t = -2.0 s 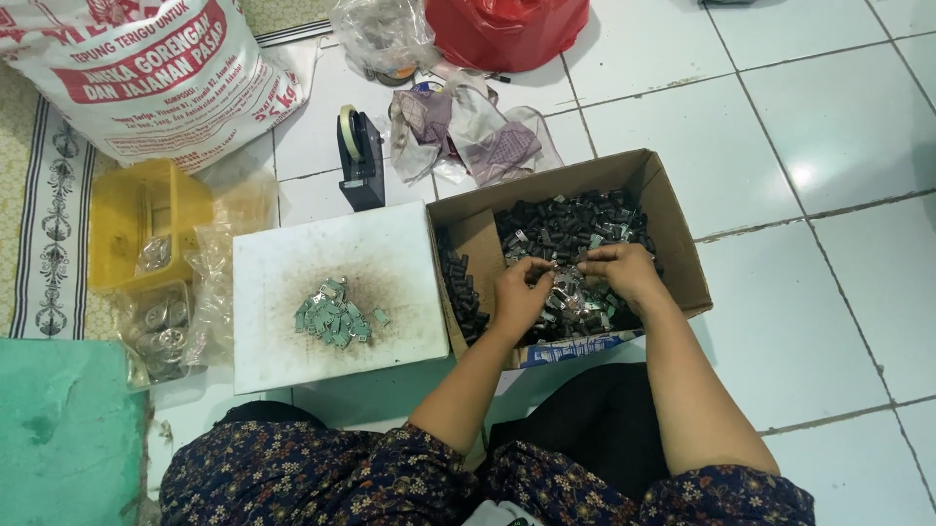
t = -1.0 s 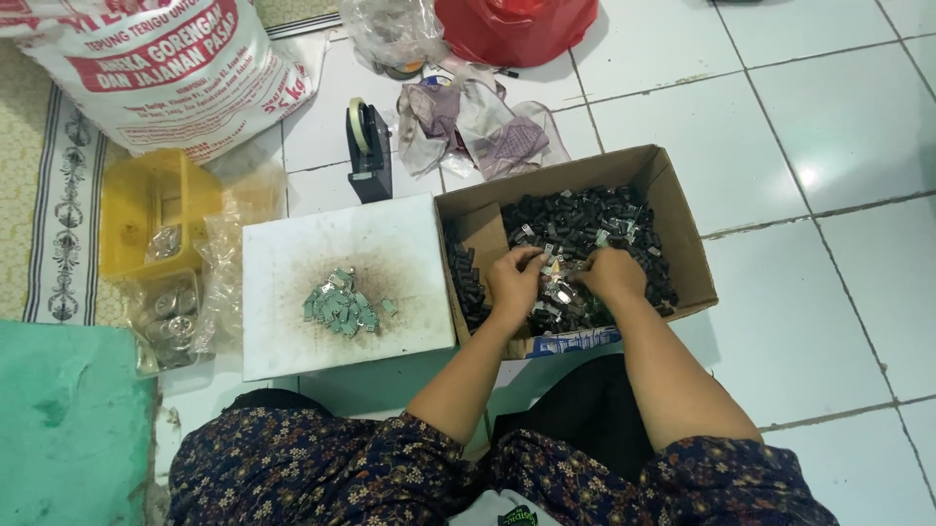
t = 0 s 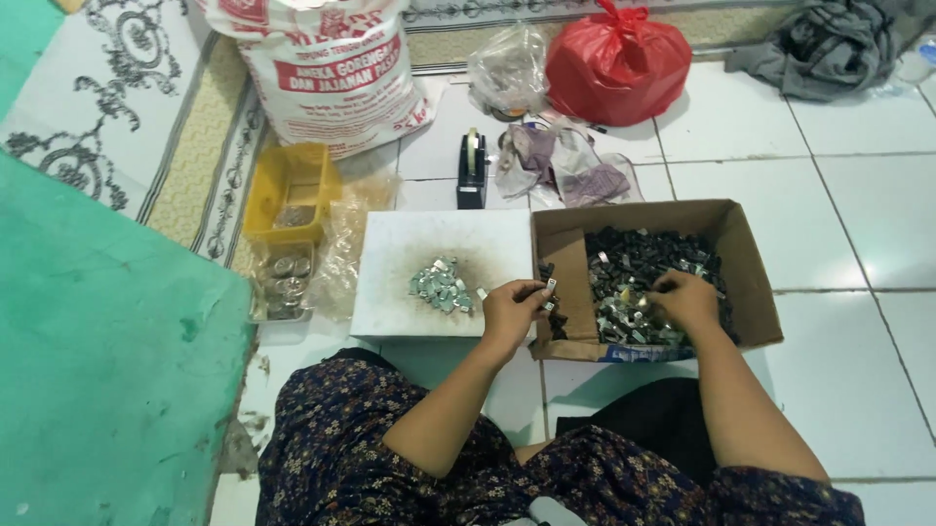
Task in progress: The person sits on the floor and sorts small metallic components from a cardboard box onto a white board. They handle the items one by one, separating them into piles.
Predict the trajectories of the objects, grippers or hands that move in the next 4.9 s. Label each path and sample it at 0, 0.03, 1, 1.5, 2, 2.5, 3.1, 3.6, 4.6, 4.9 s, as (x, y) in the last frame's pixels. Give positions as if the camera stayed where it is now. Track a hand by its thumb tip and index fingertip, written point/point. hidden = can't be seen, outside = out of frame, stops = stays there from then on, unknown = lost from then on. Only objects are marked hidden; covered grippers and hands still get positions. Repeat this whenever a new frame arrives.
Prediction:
bunch of small metal plates: (550, 288) (547, 287) (431, 273) hidden hidden hidden hidden hidden hidden hidden
left hand: (548, 291)/(543, 285) (545, 291)/(541, 285) (421, 269)/(421, 259) (547, 277)/(551, 264) (621, 320)/(623, 314) (627, 322)/(627, 314) (636, 312)/(637, 304) (636, 322)/(632, 309) (643, 310)/(648, 292) (640, 292)/(629, 273)
right hand: (650, 300)/(654, 290) (650, 295)/(656, 286) (464, 273)/(463, 260) (663, 274)/(667, 262) (665, 327)/(657, 305) (659, 325)/(655, 320) (651, 303)/(652, 289) (668, 295)/(673, 281) (670, 291)/(675, 282) (651, 289)/(655, 276)

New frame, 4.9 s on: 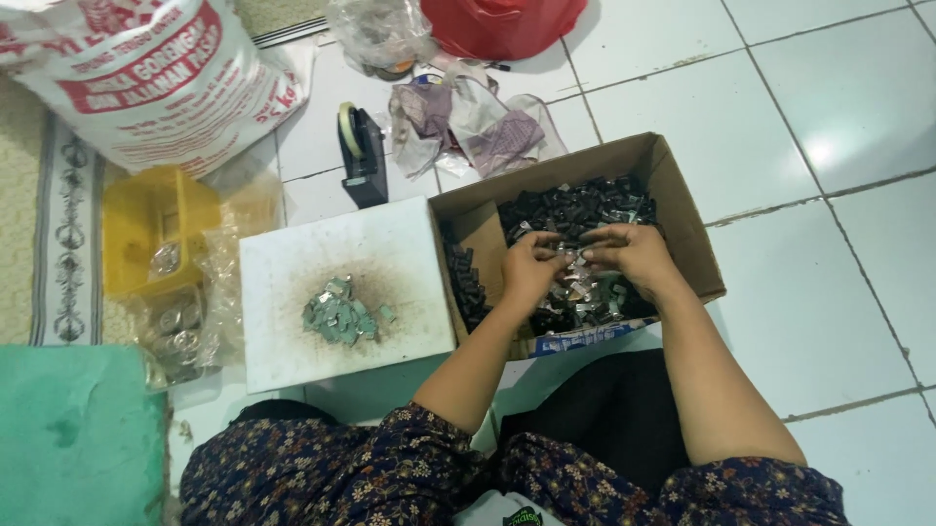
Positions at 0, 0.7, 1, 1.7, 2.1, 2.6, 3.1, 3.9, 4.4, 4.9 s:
bunch of small metal plates: (570, 256) (415, 302) (323, 299) hidden hidden hidden hidden hidden hidden hidden
bunch of small metal plates: hidden hidden hidden hidden hidden hidden (584, 271) (566, 256) stops
left hand: (571, 260)/(558, 239) (413, 306)/(409, 287) (319, 310)/(314, 301) (290, 296)/(284, 279) (415, 275)/(413, 260) (569, 294)/(575, 284) (578, 278)/(579, 269) (564, 257)/(561, 250) stops
right hand: (582, 255)/(586, 237) (419, 307)/(415, 286) (332, 312)/(331, 293) (381, 283)/(371, 266) (582, 233)/(582, 215) (602, 289)/(597, 274) (588, 275)/(589, 268) (612, 265)/(607, 249) (612, 250)/(613, 241) (610, 256)/(603, 240)

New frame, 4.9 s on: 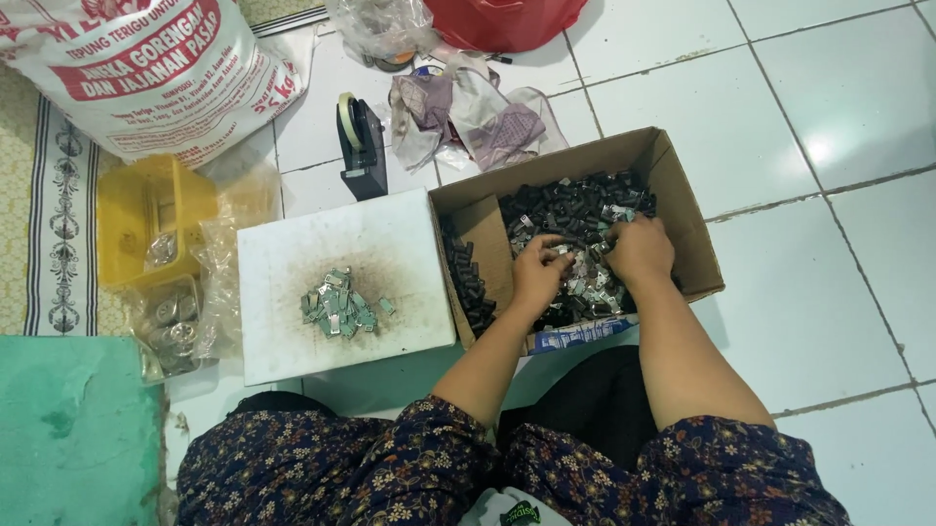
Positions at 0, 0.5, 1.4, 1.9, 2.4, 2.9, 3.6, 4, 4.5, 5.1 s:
bunch of small metal plates: (565, 251) (565, 251) (573, 249) (571, 251) (565, 243) (538, 251) (342, 289) hidden hidden hidden
left hand: (569, 255)/(562, 242) (567, 252)/(560, 243) (575, 252)/(559, 238) (576, 255)/(564, 241) (560, 249)/(557, 235) (550, 260)/(542, 237) (335, 303)/(335, 281) (305, 301)/(297, 276) (400, 289)/(399, 268) (584, 291)/(579, 282)
right hand: (616, 252)/(609, 237) (600, 258)/(608, 239) (587, 252)/(588, 244) (584, 247)/(583, 243) (582, 245)/(581, 240) (561, 254)/(562, 244) (339, 294)/(350, 279) (358, 286)/(352, 272) (525, 250)/(521, 232) (616, 287)/(607, 267)

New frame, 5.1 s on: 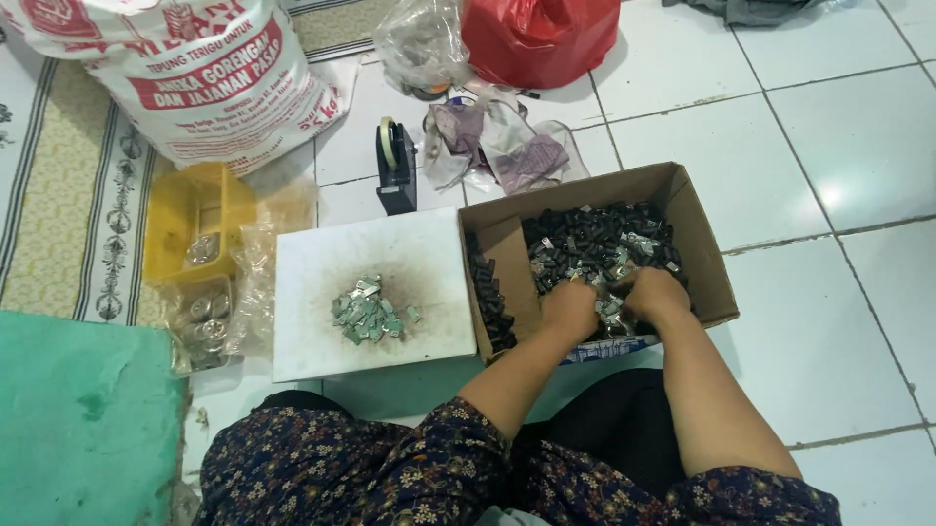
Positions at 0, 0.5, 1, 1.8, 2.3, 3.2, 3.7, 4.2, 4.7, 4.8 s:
bunch of small metal plates: hidden hidden (598, 301) (595, 277) (595, 276) (602, 276) (587, 273) (400, 320) (334, 298) hidden
left hand: (593, 314)/(588, 305) (584, 311)/(585, 304) (586, 307)/(592, 300) (589, 281)/(587, 268) (594, 280)/(588, 269) (598, 286)/(593, 267) (593, 286)/(583, 272) (395, 335)/(390, 321) (313, 311)/(311, 294) (306, 312)/(302, 295)
right hand: (624, 311)/(616, 292) (622, 317)/(622, 308) (610, 317)/(611, 301) (602, 280)/(607, 272) (598, 283)/(601, 276) (607, 275)/(608, 271) (596, 280)/(596, 269) (411, 332)/(411, 313) (364, 294)/(360, 277) (371, 293)/(367, 277)

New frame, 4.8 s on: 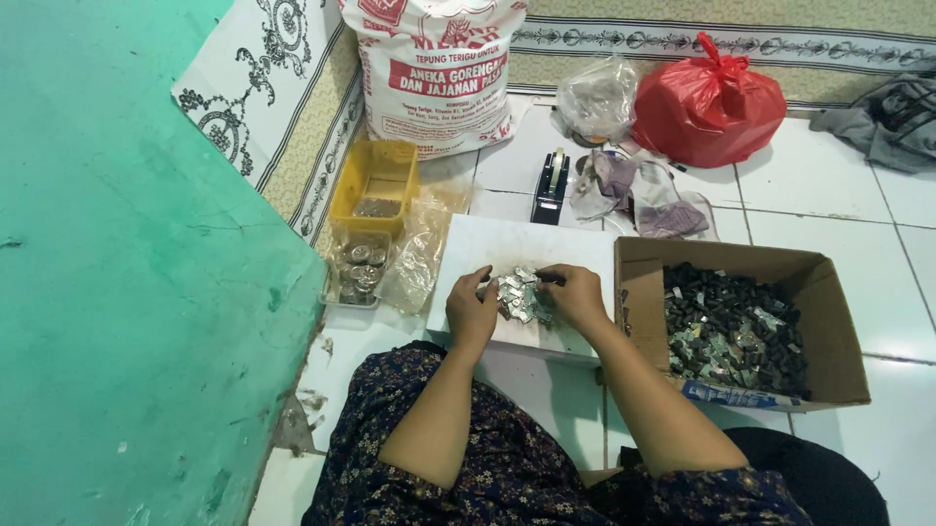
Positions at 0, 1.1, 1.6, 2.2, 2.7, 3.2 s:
left hand: (493, 282)/(489, 268) (696, 359)/(700, 349) (698, 361)/(693, 352) (696, 366)/(697, 353) (700, 372)/(694, 353) (693, 358)/(689, 352)
right hand: (540, 286)/(539, 272) (721, 354)/(711, 336) (722, 353)/(710, 348) (712, 376)/(709, 369) (732, 351)/(727, 347) (731, 340)/(734, 336)

